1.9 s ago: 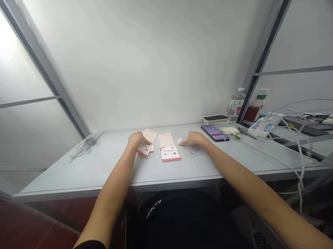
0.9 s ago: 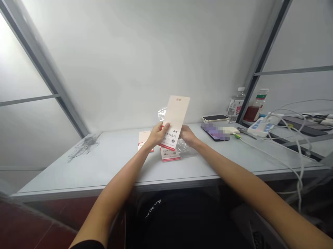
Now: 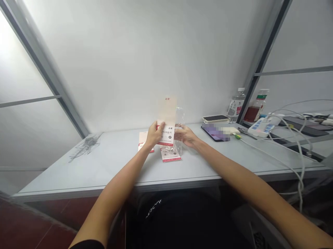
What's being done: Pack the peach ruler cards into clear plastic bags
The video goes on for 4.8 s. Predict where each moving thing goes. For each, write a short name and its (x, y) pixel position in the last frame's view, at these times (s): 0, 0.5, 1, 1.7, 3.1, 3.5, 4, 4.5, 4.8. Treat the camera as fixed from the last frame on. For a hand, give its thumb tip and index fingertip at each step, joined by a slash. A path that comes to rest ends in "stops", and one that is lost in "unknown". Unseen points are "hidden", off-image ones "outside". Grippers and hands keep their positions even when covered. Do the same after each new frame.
peach ruler card with red and white label: (167, 121) (169, 120) (168, 119) (152, 114) (168, 123) (169, 126) (169, 127) stops
left hand: (164, 122)/(161, 128) (166, 123)/(162, 129) (165, 122)/(159, 129) (151, 116)/(150, 125) (166, 124)/(167, 126) (168, 127)/(167, 131) (169, 128)/(167, 133) (169, 129)/(168, 134) (168, 129)/(169, 128)
right hand: (172, 131)/(175, 127) (173, 131)/(176, 129) (174, 131)/(176, 129) (171, 130)/(170, 129) (176, 122)/(176, 126) (177, 122)/(177, 123) (176, 123)/(177, 120) (177, 122)/(177, 119) (174, 125)/(175, 120)

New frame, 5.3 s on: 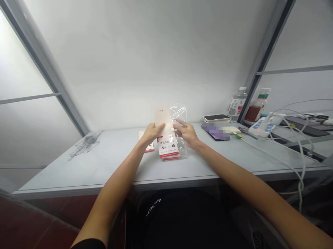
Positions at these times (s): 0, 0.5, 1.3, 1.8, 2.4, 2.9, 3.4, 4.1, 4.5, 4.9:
peach ruler card with red and white label: (165, 131) (164, 132) (169, 136) (173, 132) (170, 124) (173, 127) (175, 129) (175, 129) (174, 131) (174, 132)
clear plastic bag with snap: (178, 131) (178, 133) (176, 136) (177, 134) (173, 123) (173, 126) (175, 127) (175, 128) (174, 129) (174, 130)
left hand: (166, 124)/(167, 129) (166, 126)/(167, 131) (169, 125)/(169, 127) (170, 129)/(172, 132) (166, 122)/(162, 128) (166, 127)/(161, 133) (169, 127)/(166, 133) (171, 127)/(172, 131) (171, 128)/(172, 133) (170, 129)/(172, 135)
right hand: (173, 125)/(174, 119) (173, 126)/(174, 120) (172, 127)/(171, 127) (176, 122)/(176, 123) (172, 122)/(173, 125) (172, 128)/(173, 129) (171, 129)/(172, 130) (173, 129)/(173, 130) (173, 130)/(171, 131) (172, 131)/(172, 133)

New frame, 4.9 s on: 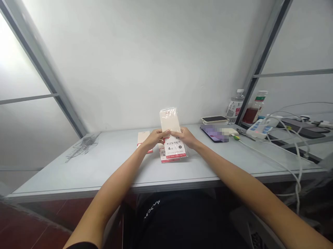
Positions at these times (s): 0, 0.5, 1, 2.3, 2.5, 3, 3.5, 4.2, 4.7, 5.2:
peach ruler card with red and white label: (173, 133) (172, 133) (171, 133) (170, 135) (169, 138) (167, 149) stops
clear plastic bag with snap: (173, 132) (172, 132) (171, 132) (170, 135) (169, 137) (167, 149) stops
peach ruler card with red and white label: (143, 140) (143, 140) (143, 140) (143, 140) (143, 140) (143, 140) (146, 140) (150, 139) (165, 129) (166, 138)
clear plastic bag with snap: hidden hidden hidden hidden hidden hidden (186, 145) (188, 130) (165, 126) (175, 138)
left hand: (169, 131)/(171, 137) (169, 130)/(170, 134) (170, 134)/(170, 135) (170, 131)/(169, 134) (169, 137)/(164, 141) (162, 137)/(153, 141) unknown
right hand: (170, 133)/(170, 135) (169, 133)/(169, 136) (170, 133)/(169, 136) (171, 133)/(170, 135) (168, 137)/(170, 140) (174, 138)/(178, 139) (178, 144)/(182, 144) (185, 128)/(183, 130) (170, 129)/(165, 125) (168, 134)/(174, 125)

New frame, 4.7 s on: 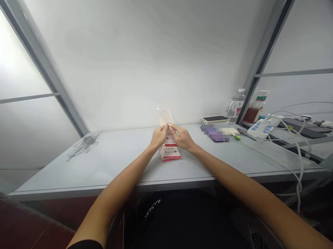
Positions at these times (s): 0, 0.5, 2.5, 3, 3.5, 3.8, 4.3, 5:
peach ruler card with red and white label: (167, 128) (169, 137) (164, 121) (154, 118) (161, 118) (165, 123) (157, 119) (155, 117)
clear plastic bag with snap: (166, 126) (176, 138) (175, 126) (172, 128) (174, 129) (174, 127) (173, 128) (172, 130)
left hand: (166, 126)/(171, 128) (167, 129)/(171, 131) (165, 123)/(163, 126) (155, 120)/(155, 126) (162, 122)/(161, 127) (169, 126)/(168, 128) (162, 123)/(161, 127) (161, 122)/(160, 127)
right hand: (171, 129)/(166, 125) (170, 133)/(175, 125) (175, 126)/(174, 129) stops

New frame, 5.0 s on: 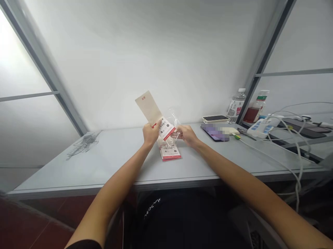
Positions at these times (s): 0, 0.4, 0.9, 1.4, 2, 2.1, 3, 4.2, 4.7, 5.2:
peach ruler card with red and white label: (155, 116) (156, 117) (159, 120) (161, 120) (167, 128) (168, 125) hidden (167, 136) (169, 139) (170, 141)
clear plastic bag with snap: (172, 129) (175, 126) (174, 129) (173, 127) (176, 133) (175, 129) (178, 130) (179, 134) (179, 137) (180, 139)
left hand: (161, 121)/(160, 126) (163, 121)/(161, 128) (167, 124)/(166, 127) (166, 123)/(165, 125) (174, 133)/(173, 131) (171, 127)/(172, 130) unknown
right hand: (175, 129)/(175, 131) (178, 124)/(177, 126) (176, 125)/(177, 129) (175, 124)/(174, 124) (172, 129)/(176, 128) (173, 127)/(175, 127) (176, 123)/(179, 124) stops

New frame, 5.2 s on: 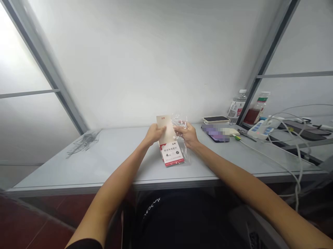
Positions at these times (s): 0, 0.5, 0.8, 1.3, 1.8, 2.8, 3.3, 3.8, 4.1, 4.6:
peach ruler card with red and white label: (170, 140) (170, 143) (170, 143) (169, 146) (170, 147) (168, 148) (163, 153) stops
clear plastic bag with snap: (180, 139) (181, 140) (180, 140) (179, 143) (181, 145) (179, 147) (175, 159) (172, 160) (173, 158) (175, 159)
right hand: (175, 127)/(179, 123) (175, 126)/(178, 124) (174, 127)/(178, 124) (174, 128)/(177, 124) (175, 127)/(178, 125) (172, 131)/(175, 128) (173, 131)/(175, 129) stops

